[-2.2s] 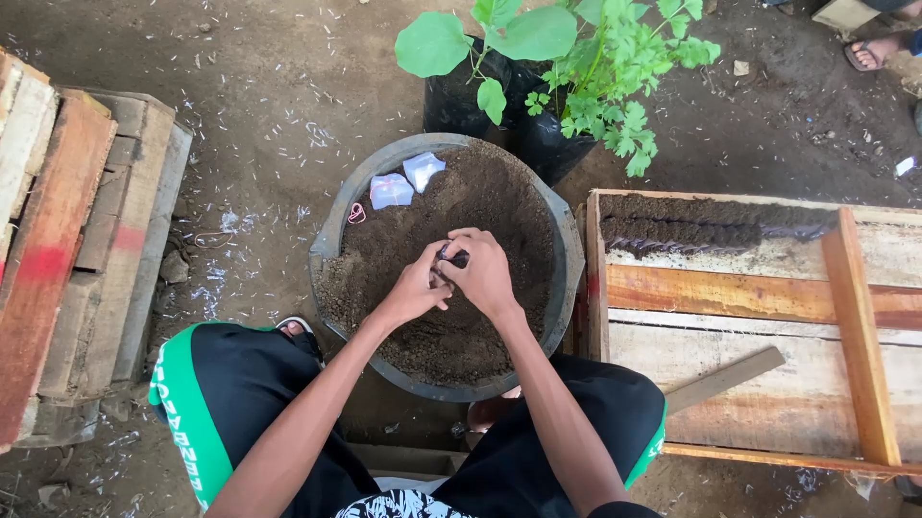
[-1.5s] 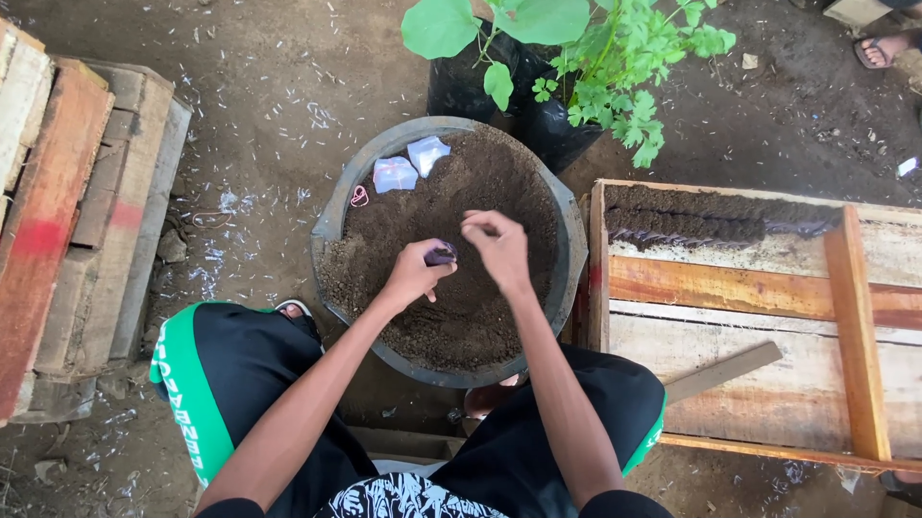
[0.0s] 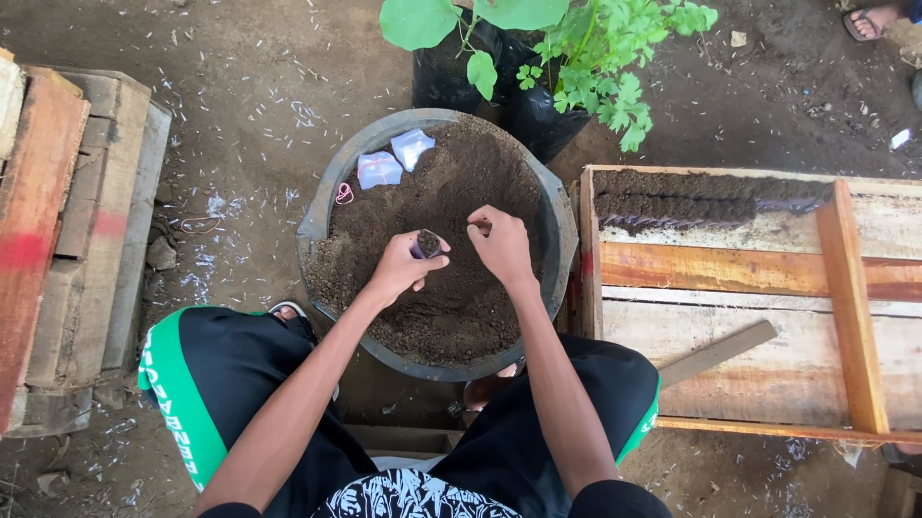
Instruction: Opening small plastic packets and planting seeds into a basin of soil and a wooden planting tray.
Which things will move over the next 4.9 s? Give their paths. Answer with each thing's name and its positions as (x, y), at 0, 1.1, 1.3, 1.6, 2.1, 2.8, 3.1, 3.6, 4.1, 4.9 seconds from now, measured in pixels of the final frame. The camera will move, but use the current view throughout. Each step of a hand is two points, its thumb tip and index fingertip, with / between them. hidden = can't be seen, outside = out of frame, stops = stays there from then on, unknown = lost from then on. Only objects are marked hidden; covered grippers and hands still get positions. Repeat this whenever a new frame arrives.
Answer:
small plastic seedling bag: (425, 245) (427, 251) (434, 251) (432, 265) (560, 224) (766, 216) (758, 211) hidden hidden hidden
left hand: (446, 263)/(445, 252) (430, 266)/(434, 251) (433, 266)/(443, 262) (432, 275)/(444, 262) (444, 268)/(448, 258) (463, 273)/(463, 266) (463, 282)/(464, 275) (455, 297)/(451, 280) (447, 298)/(445, 275) (439, 228)/(440, 232)
right hand: (473, 231)/(468, 222) (444, 253)/(438, 235) (448, 271)/(435, 228) (437, 274)/(434, 255) (555, 234)/(560, 224) (752, 223)/(760, 218) (761, 222)/(764, 229) (516, 145)/(517, 128) (420, 144)/(421, 143) (444, 233)/(444, 233)

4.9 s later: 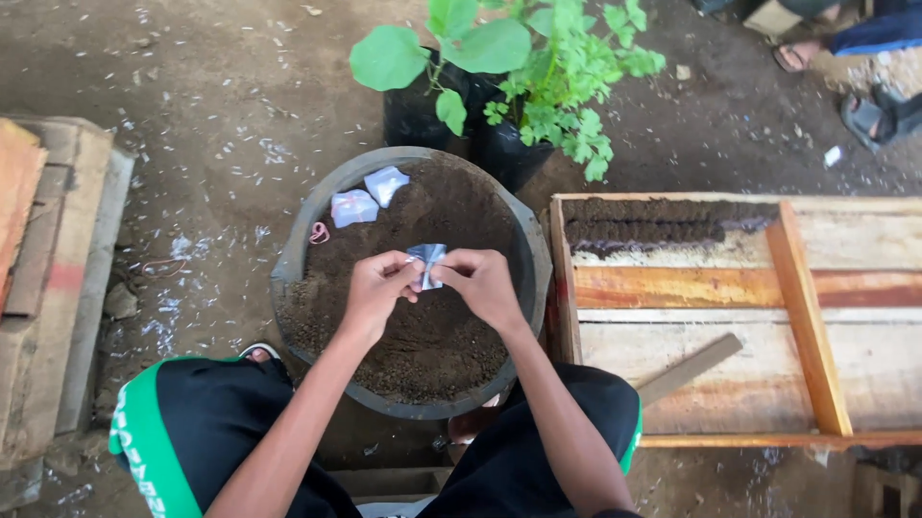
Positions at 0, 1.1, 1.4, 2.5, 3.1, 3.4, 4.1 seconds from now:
small plastic seedling bag: (426, 265) (425, 249) (423, 254) (420, 253) stops
left hand: (422, 265)/(423, 269) (408, 253)/(393, 245) (420, 259)/(420, 266) (423, 260)/(422, 252) (408, 266)/(413, 257) (395, 263)/(399, 258) (411, 259)/(412, 260)
right hand: (429, 271)/(428, 272) (429, 264)/(437, 267) (416, 275)/(421, 276) (421, 265)/(419, 260) (417, 270)/(420, 266) (416, 268)/(422, 269) (414, 263)/(417, 255)

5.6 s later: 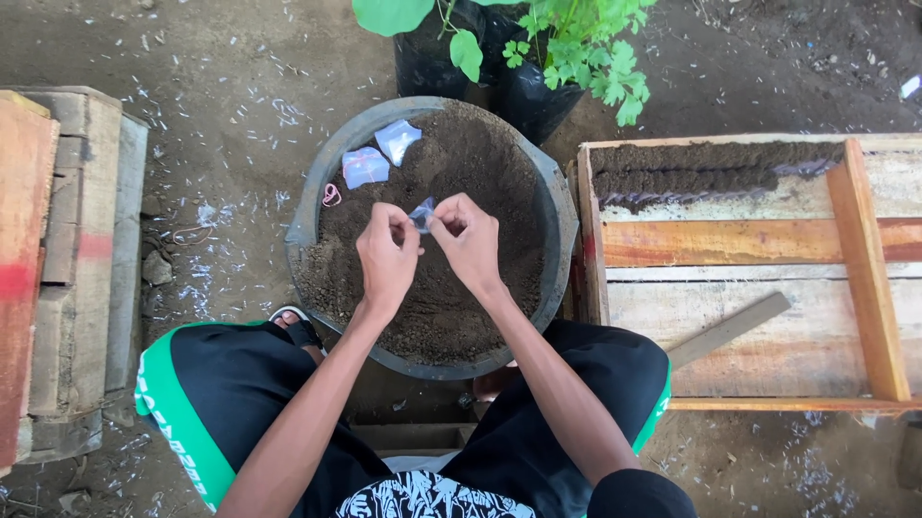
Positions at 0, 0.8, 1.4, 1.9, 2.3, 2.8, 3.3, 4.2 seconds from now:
small plastic seedling bag: (422, 216) (424, 245) (420, 248) (412, 244) (403, 242) (428, 247) (423, 255) (414, 248)
left hand: (406, 225)/(404, 224) (413, 243)/(418, 252) (409, 245)/(408, 256) (411, 242)/(413, 242) (411, 238)/(418, 240) (436, 265)/(450, 242) (435, 251)/(429, 259) (431, 256)/(430, 247)
right hand: (433, 222)/(435, 220) (449, 249)/(466, 228) (435, 252)/(432, 248) (441, 248)/(428, 232) (421, 257)/(423, 253) (418, 252)/(425, 239) (419, 259)/(419, 255) (439, 269)/(437, 256)

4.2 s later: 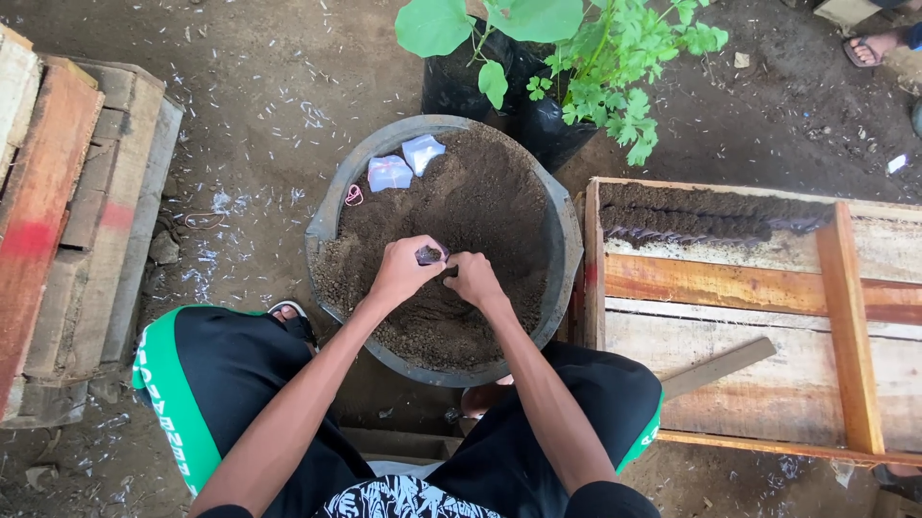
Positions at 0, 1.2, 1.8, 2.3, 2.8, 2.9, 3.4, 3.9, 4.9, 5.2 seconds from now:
small plastic seedling bag: (428, 255) (428, 249) (427, 257) (432, 258) (430, 261) (431, 259) (431, 243) (427, 252) (469, 259) (623, 229)
left hand: (444, 265)/(443, 256) (462, 262)/(457, 250) (438, 269)/(435, 256) (437, 273)/(435, 260) (437, 270)/(450, 253) (446, 267)/(454, 257) (439, 256)/(451, 231) (429, 266)/(440, 245) (432, 265)/(444, 240) (446, 264)/(450, 245)
right hand: (446, 280)/(445, 267) (455, 262)/(469, 238) (452, 267)/(451, 255) (444, 256)/(435, 243) (432, 256)/(434, 253) (435, 248)/(435, 244) (435, 271)/(455, 250) (446, 256)/(442, 249) (470, 271)/(472, 255) (617, 244)/(623, 228)

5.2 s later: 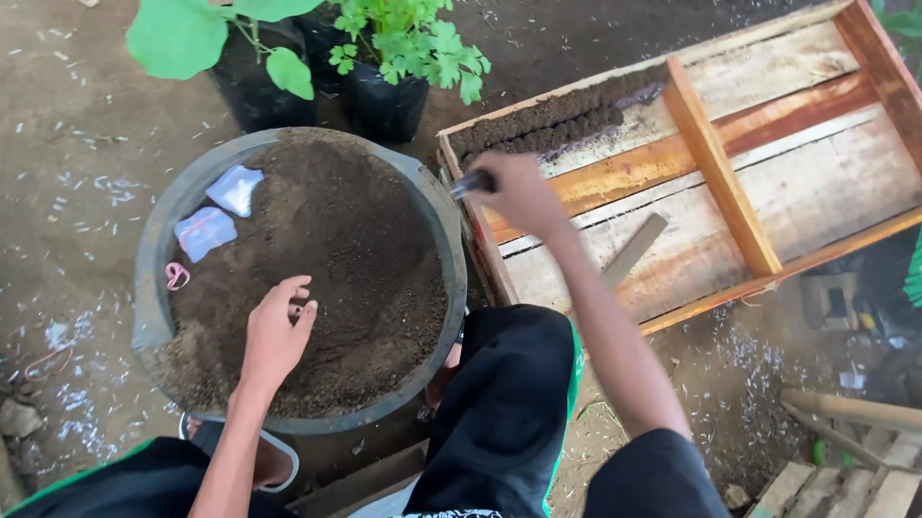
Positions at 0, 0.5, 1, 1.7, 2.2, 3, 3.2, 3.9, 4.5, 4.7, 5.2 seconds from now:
small plastic seedling bag: (473, 183) (641, 115) hidden hidden hidden hidden hidden hidden hidden hidden hidden
small plastic seedling bag: hidden hidden hidden hidden hidden hidden hidden (263, 258) (281, 243) (279, 255) (268, 282)
small plastic seedling bag: hidden hidden hidden hidden hidden hidden hidden (234, 273) (165, 288) (200, 296) (187, 308)
left hand: (311, 303)/(308, 279) (329, 299)/(327, 278) (343, 305)/(341, 283) (350, 337)/(340, 308) (344, 341)/(338, 310) (345, 337)/(342, 307) (348, 338)/(342, 306) (248, 272)/(252, 262) (163, 294)/(170, 287) (194, 316)/(188, 296) (271, 277)/(273, 284)
right hand: (473, 201)/(473, 181) (638, 127)/(646, 128) (628, 116)/(631, 122) (249, 201)/(235, 177) (242, 182)/(246, 181) (239, 185)/(254, 182) (229, 183)/(254, 184) (259, 250)/(258, 265) (294, 235)/(292, 249) (293, 246)/(289, 257) (272, 283)/(276, 293)

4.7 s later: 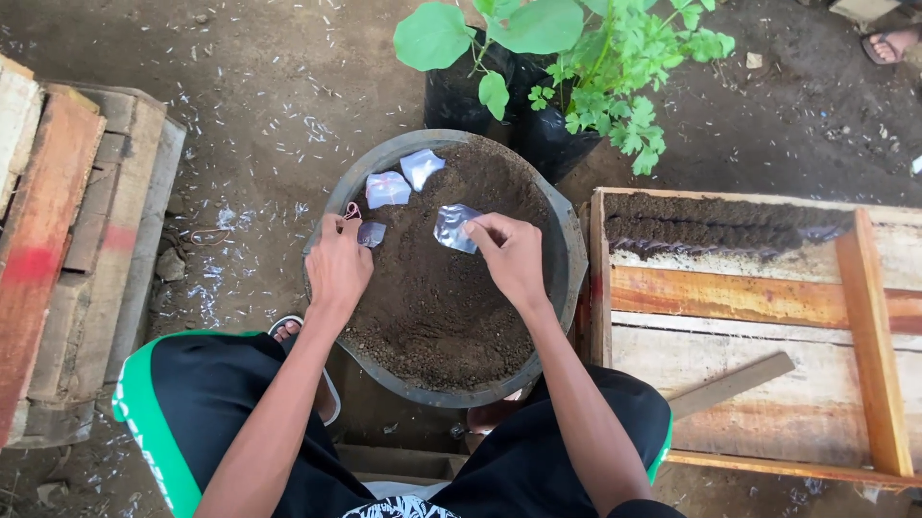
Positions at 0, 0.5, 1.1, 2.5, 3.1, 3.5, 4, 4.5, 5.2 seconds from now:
small plastic seedling bag: (457, 227) (436, 245) (442, 233) (434, 241) (442, 267) (439, 266) stops
left hand: (355, 247)/(358, 229) (435, 243)/(433, 249) (436, 238)/(426, 230) (424, 246)/(425, 250) (430, 259)/(424, 271) (426, 261)/(421, 273) (427, 256)/(434, 261) (427, 249)/(432, 250) (453, 273)/(465, 266)
right hand: (470, 225)/(464, 232) (443, 247)/(442, 256) (448, 240)/(451, 244) (447, 239)/(454, 237) (442, 288)/(447, 272) (452, 267)/(446, 261) (453, 266)/(444, 250) (441, 265)/(444, 262) (436, 256)/(439, 250)

